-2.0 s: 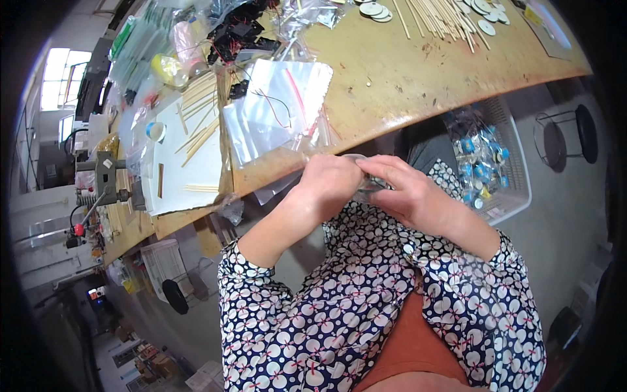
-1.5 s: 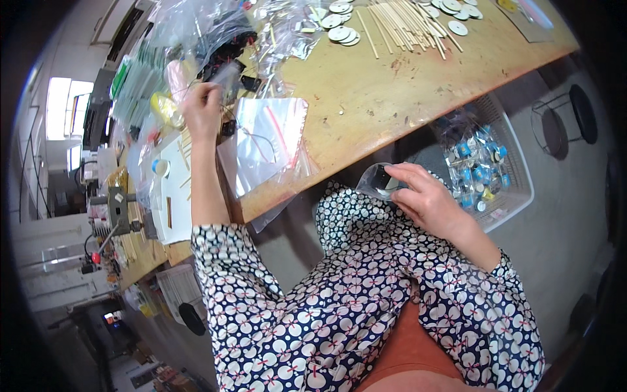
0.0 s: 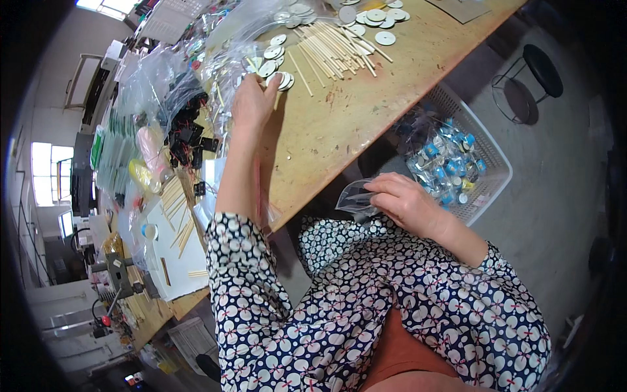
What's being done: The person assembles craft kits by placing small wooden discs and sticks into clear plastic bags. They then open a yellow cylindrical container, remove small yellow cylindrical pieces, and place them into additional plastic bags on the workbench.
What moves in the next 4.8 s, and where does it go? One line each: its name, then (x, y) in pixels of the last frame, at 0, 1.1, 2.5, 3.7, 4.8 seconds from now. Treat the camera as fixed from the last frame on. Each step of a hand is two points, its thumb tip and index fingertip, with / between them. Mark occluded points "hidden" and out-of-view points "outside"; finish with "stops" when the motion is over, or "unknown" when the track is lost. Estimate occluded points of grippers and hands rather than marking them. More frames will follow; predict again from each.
clear zip bag: (359, 199) (359, 184) (381, 199) (380, 155) (337, 209)
round wooden disc: (277, 79) hidden (393, 213) hidden hidden
small stack of wooden discs: hidden hidden (395, 33) (376, 111) (343, 214)
left hand: (278, 79)/(261, 82) (303, 85)/(288, 89) (375, 175)/(370, 172) (370, 114)/(368, 96) (297, 191)/(324, 190)
right hand: (381, 206)/(377, 199) (378, 196)/(378, 188) (392, 202)/(389, 195) (403, 173)/(402, 164) (361, 189)/(355, 184)

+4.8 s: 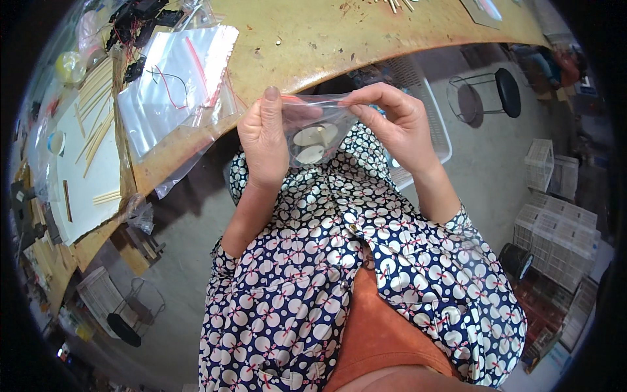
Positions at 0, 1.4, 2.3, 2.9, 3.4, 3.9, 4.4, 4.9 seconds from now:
clear zip bag: (315, 127) (436, 108) hidden hidden hidden hidden hidden hidden
clear zip bag: hidden hidden (184, 90) (184, 100) (98, 112) (261, 95) (330, 152) (315, 148)
left hand: (267, 90)/(300, 101) (165, 111)/(149, 115) (211, 90)/(187, 75) (192, 72)/(178, 80) (101, 117)/(104, 115) (250, 117)/(243, 114) (321, 149)/(332, 139) (304, 159)/(302, 162)
right hand: (355, 110)/(351, 101) (433, 101)/(431, 92) (228, 97)/(219, 62) (229, 98)/(218, 57) (228, 97)/(223, 64) (282, 99)/(279, 109) (318, 169)/(315, 178) (306, 147)/(313, 161)

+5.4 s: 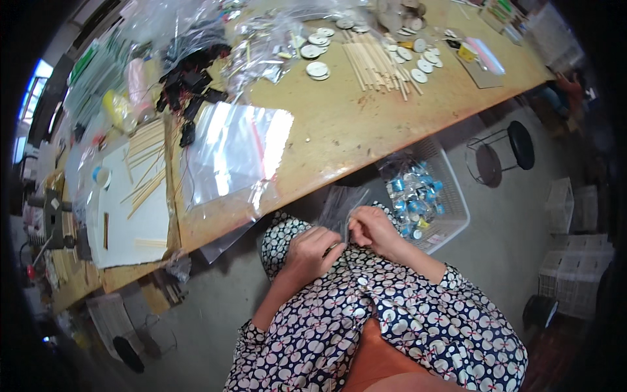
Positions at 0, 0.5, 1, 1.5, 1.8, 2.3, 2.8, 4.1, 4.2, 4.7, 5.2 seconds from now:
clear zip bag: (342, 211) (342, 210) (341, 217) (342, 230) (342, 225) hidden hidden (322, 238) (316, 237) (315, 228) (317, 227)
small blue paper cup: (102, 176) (102, 176) (102, 176) (102, 176) (102, 176) (102, 176) (102, 176) (102, 176) (102, 176) (101, 181) (283, 218)
left hand: (340, 244)/(337, 238) (346, 240)/(345, 228) (335, 239)/(328, 239) (345, 252)/(336, 252) (342, 250)/(334, 255) (340, 259)/(338, 255) (333, 233)/(332, 229) (297, 254)/(294, 246) (237, 236)/(233, 226) (111, 189)/(99, 181) (278, 247)/(278, 237)
right hand: (352, 211)/(352, 226) (349, 212)/(348, 227) (354, 207)/(354, 206) unknown

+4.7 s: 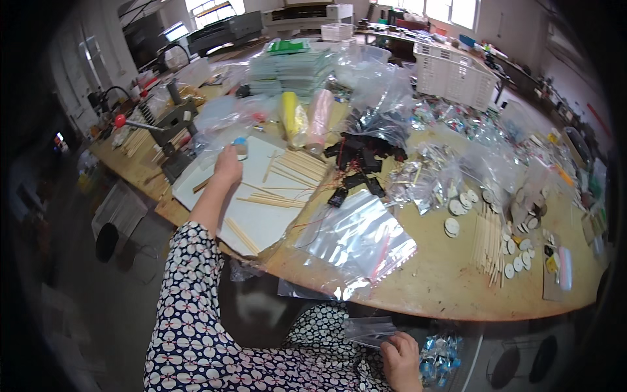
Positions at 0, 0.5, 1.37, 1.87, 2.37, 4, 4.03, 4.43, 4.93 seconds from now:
clear zip bag: (370, 331) (369, 332) (366, 332) (368, 337) (370, 336) (372, 341) (373, 337) (377, 337) (391, 326)
small blue paper cup: (240, 148) (380, 312) (371, 329) (376, 337) (379, 338) hidden hidden hidden (402, 327)
black battery holder with wires: (338, 197) (338, 197) (338, 197) (339, 191) (340, 185) (378, 337) (379, 339) (385, 338) (396, 325)
small clear packet of parts: hidden hidden hidden hidden hidden (405, 202) (405, 202) (407, 189) (426, 286)
left hand: (240, 161)/(237, 145) (348, 325)/(356, 320) (361, 343)/(363, 340) (354, 218)/(353, 213) (330, 192)/(330, 185) (380, 330)/(385, 328) (391, 319)/(399, 316) (398, 181)/(399, 177) (411, 257)/(414, 257)
right hand: (383, 355)/(382, 345) (380, 342)/(380, 332) (360, 358)/(362, 354) (372, 357)/(375, 351) (373, 356)/(374, 351) (373, 358)/(375, 354) (375, 359)/(377, 354) (379, 357)/(381, 352) (394, 347)/(400, 341)

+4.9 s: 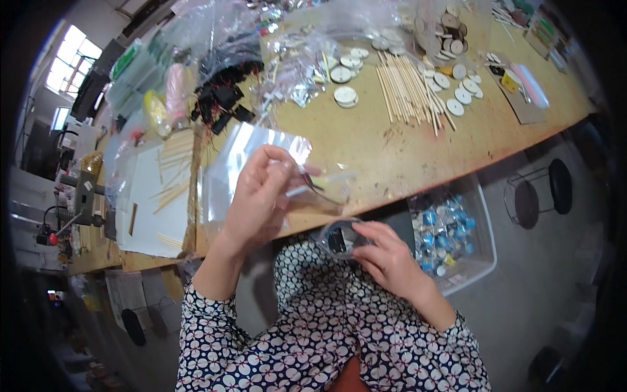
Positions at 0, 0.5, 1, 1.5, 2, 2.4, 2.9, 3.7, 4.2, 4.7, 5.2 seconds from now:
clear zip bag: (340, 240) (337, 238) (354, 246) (379, 238) (366, 232) (366, 231) (386, 232) (385, 227) (360, 236) (377, 234) (401, 231)
small blue paper cup: (339, 241) (355, 239) (371, 236) (386, 234) (377, 227) hidden hidden hidden (346, 226) (380, 221) (410, 226)
round wooden disc: (345, 95) (345, 95) (345, 95) (334, 99) (362, 192) hidden hidden hidden hidden hidden hidden
thin wooden stick: hidden hidden hidden hidden hidden (389, 92) (378, 94) (391, 222) (357, 245) (376, 237) hidden
left hand: (287, 163)/(293, 161) (339, 258)/(337, 258) (347, 271)/(358, 264) (338, 105)/(330, 89) (349, 184)/(351, 174) (368, 175)/(363, 169) (380, 88)/(363, 92) (385, 231)/(386, 222) (339, 244)/(331, 237) (362, 246)/(360, 241) (385, 241)/(380, 245)
right hand: (360, 260)/(360, 251) (345, 270)/(343, 262) (366, 264)/(361, 255) (392, 252)/(396, 247) (379, 252)/(382, 243) (379, 250)/(381, 243) (398, 249)/(398, 244) (394, 247)/(394, 237) (379, 258)/(377, 248) (387, 260)/(384, 249) (397, 258)/(398, 247)

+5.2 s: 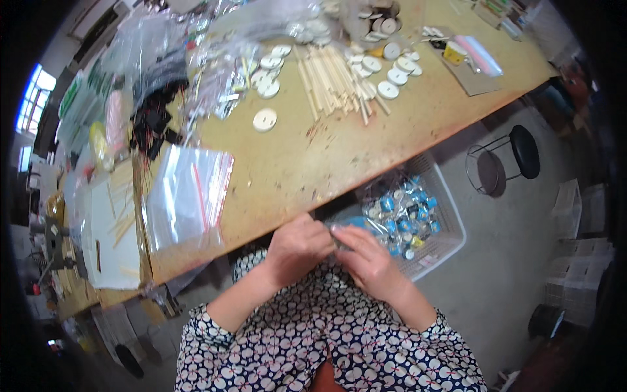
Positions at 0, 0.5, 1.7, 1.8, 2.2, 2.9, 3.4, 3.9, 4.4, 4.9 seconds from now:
clear zip bag: (343, 231) (340, 230) (336, 228) (320, 239) (291, 267) (295, 265) (316, 269) (330, 254) (330, 264) (328, 247)
small blue paper cup: (353, 224) (348, 224) (347, 219) (332, 230) hidden hidden hidden hidden hidden hidden
small stack of wooden discs: (388, 90) (388, 90) (329, 227) (310, 240) hidden hidden hidden hidden hidden hidden
left hand: (328, 243)/(323, 248) (386, 101)/(373, 92) (325, 238)/(319, 196) (317, 254)/(314, 219) (259, 243)/(284, 252) (286, 260)/(284, 251) (283, 270)/(278, 272) (312, 264)/(307, 256) (311, 258)/(312, 256) (302, 251)/(290, 231)
right hand: (344, 258)/(342, 248) (359, 243)/(361, 240) (359, 248)/(358, 238) (349, 252)/(345, 245) (324, 256)/(319, 253) (314, 248)/(311, 245) (333, 238)/(330, 240) (349, 231)/(343, 233) (335, 243)/(332, 245) (356, 222)/(351, 224)

